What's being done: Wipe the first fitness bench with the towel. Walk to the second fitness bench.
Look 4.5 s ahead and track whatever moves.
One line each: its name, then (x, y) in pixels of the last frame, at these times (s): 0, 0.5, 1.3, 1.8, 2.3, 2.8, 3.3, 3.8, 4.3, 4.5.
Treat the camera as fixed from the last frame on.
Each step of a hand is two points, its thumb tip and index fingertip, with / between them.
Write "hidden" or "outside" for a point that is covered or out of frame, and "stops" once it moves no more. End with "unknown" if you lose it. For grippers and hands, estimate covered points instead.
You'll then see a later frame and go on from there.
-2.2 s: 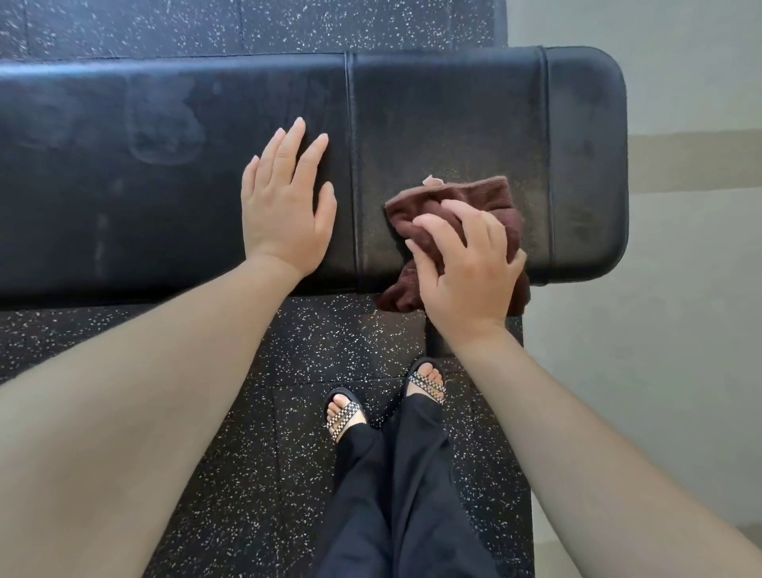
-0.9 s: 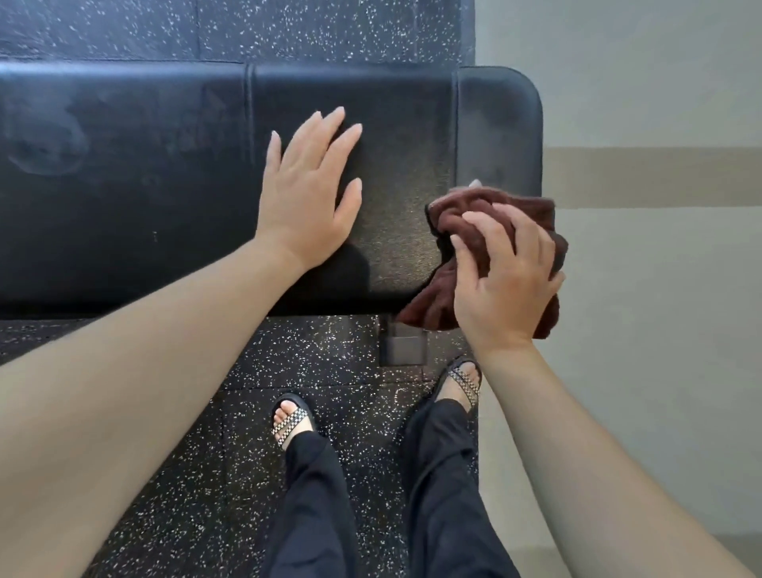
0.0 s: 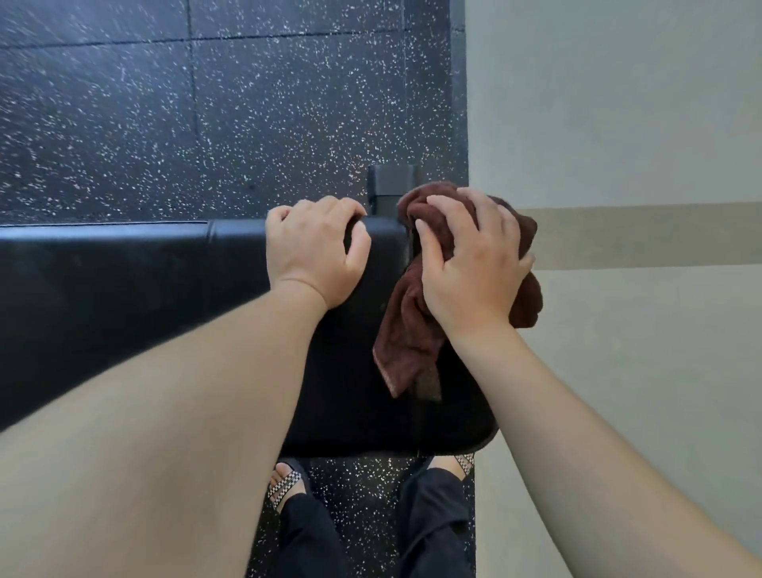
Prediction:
brown towel: (450, 272) (450, 253) (446, 266) (449, 348) (481, 411) hidden hidden hidden hidden hidden
left hand: (357, 221)/(359, 213) (357, 220)/(357, 215) (358, 222)/(362, 215) (357, 222)/(360, 217) (346, 271)/(336, 227) unknown
right hand: (423, 223)/(430, 203) (407, 203)/(412, 194) (411, 228)/(431, 201) (424, 332)/(434, 311) (457, 387)/(468, 361) unknown

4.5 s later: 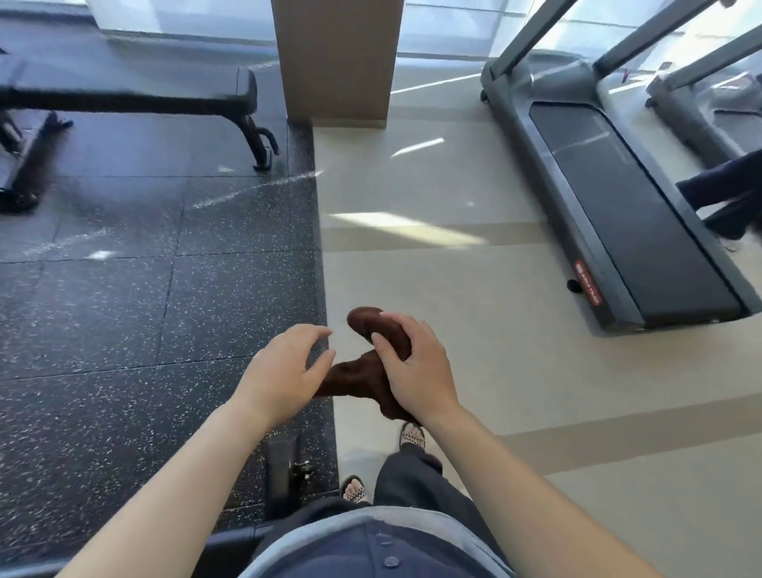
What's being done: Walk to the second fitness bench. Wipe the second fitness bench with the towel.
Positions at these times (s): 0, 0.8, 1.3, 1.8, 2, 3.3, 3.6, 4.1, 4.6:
brown towel: (379, 361) (180, 119) (101, 34) outside outside (226, 90) (228, 89) stops
left hand: (330, 350)/(331, 327) (137, 104)/(136, 102) (58, 34)/(61, 37) outside outside (210, 77)/(214, 74) (212, 85)/(215, 79) stops
right hand: (375, 336)/(375, 318) (171, 104)/(168, 97) (90, 23)/(88, 17) outside outside (226, 78)/(231, 77) (223, 78)/(231, 73) (226, 78)/(236, 70) (227, 81)/(233, 77)

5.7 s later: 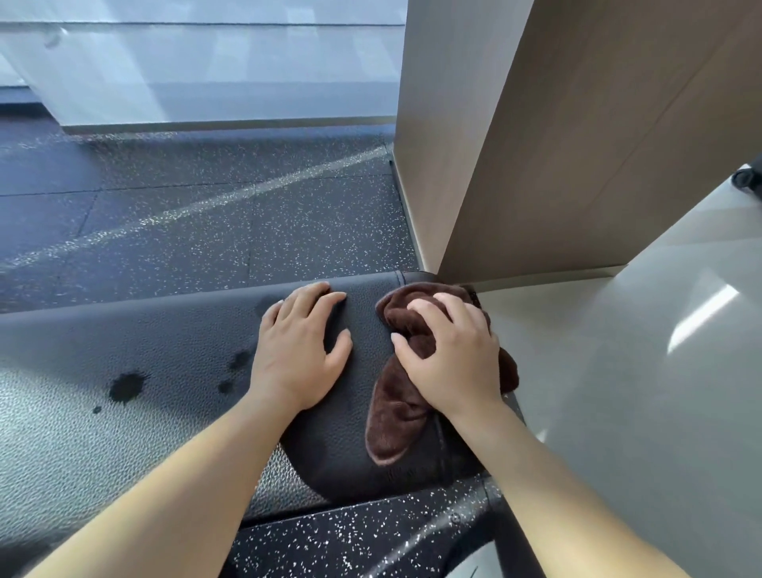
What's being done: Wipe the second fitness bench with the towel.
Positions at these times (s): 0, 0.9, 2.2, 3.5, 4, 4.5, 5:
brown towel: (431, 361) (423, 424) (373, 393) (297, 434) (304, 402) (297, 359) (303, 360)
left hand: (345, 331)/(340, 297) (293, 367)/(296, 329) (278, 369)/(268, 324) (197, 390)/(200, 351) stops
right hand: (398, 334)/(411, 310) (377, 416)/(390, 382) (334, 378)/(348, 343) (247, 430)/(266, 386) (257, 389)/(273, 347) (247, 345)/(265, 308) (255, 336)/(272, 303)

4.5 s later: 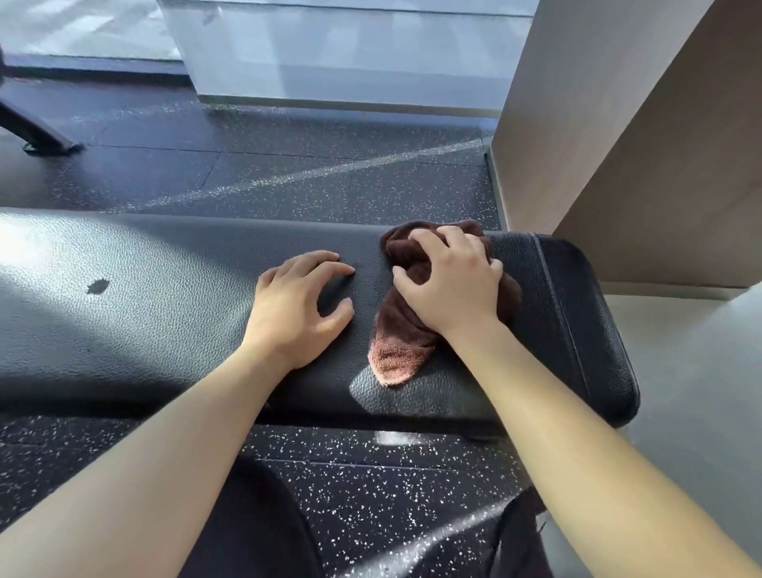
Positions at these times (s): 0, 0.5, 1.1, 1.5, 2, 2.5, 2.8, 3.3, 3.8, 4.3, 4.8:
brown towel: (435, 292) (440, 294) (458, 319) (465, 273) (444, 243) (403, 243) (332, 243) (361, 237) (301, 336) (404, 355) (377, 387)
left hand: (348, 299)/(351, 271) (348, 300)/(351, 271) (347, 305)/(345, 282) (355, 280)/(358, 258) (358, 254)/(360, 238) (244, 236)/(238, 227) (240, 237)/(236, 230) (241, 236)/(238, 227) (231, 258)/(248, 234) (228, 322)/(241, 277) (220, 319)/(239, 280)
right hand: (394, 270)/(411, 241) (403, 262)/(418, 237) (420, 310)/(435, 279) (429, 261)/(446, 235) (407, 222)/(428, 209) (372, 232)/(388, 220) (303, 226)/(318, 212) (335, 218)/(353, 208) (256, 334)/(278, 316) (364, 341)/(391, 324) (336, 370)/(370, 361)

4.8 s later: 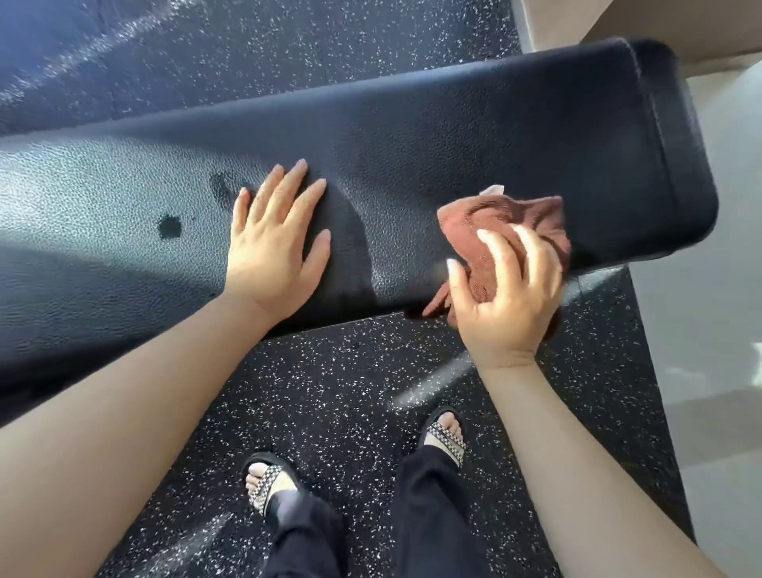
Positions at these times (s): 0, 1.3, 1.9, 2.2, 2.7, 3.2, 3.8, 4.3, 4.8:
brown towel: (502, 260) (303, 181) (346, 117) (329, 118) (292, 133) (206, 144) (155, 154) (172, 246) (125, 177)
left hand: (324, 230)/(318, 180) (187, 144)/(190, 111) (186, 143)/(190, 115) (185, 146)/(190, 119) (130, 141)/(144, 119) (35, 148)/(42, 138) (34, 146)/(42, 138) (30, 145)/(39, 133) (23, 172)/(23, 132)
right hand: (458, 253)/(485, 237) (254, 170)/(277, 133) (302, 92)/(322, 62) (281, 93)/(296, 67) (238, 114)/(260, 83) (149, 122)/(165, 89) (100, 145)/(113, 107) (121, 261)/(134, 225) (66, 162)/(87, 124)

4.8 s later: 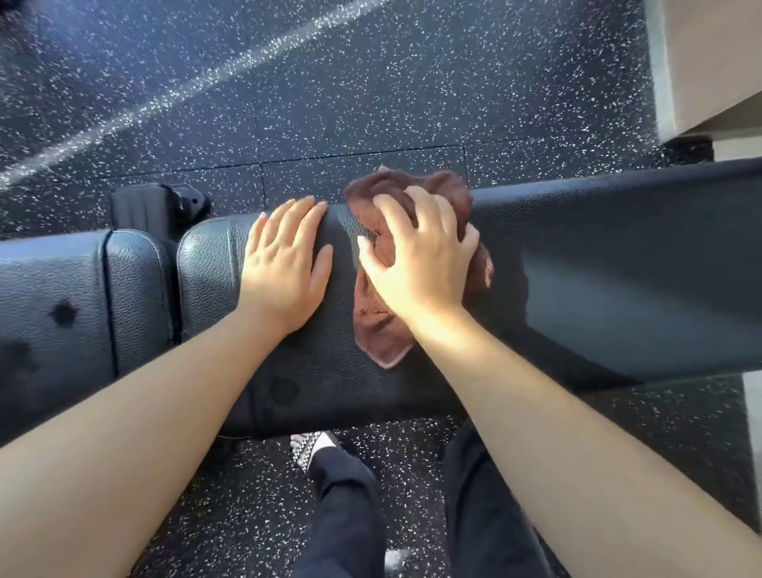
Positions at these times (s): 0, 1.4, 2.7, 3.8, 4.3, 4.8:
brown towel: (413, 256) (384, 369) (346, 322) (280, 275) (228, 298) (217, 274)
left hand: (326, 245)/(316, 204) (286, 347)/(294, 300) (237, 244)/(228, 211) (139, 250)/(134, 220) (131, 250)/(143, 227) (130, 248)/(143, 226)
right hand: (367, 241)/(384, 206) (328, 364)/(348, 334) (303, 299)/(326, 270) (230, 251)/(250, 217) (182, 299)/(189, 263) (173, 271)/(183, 234)

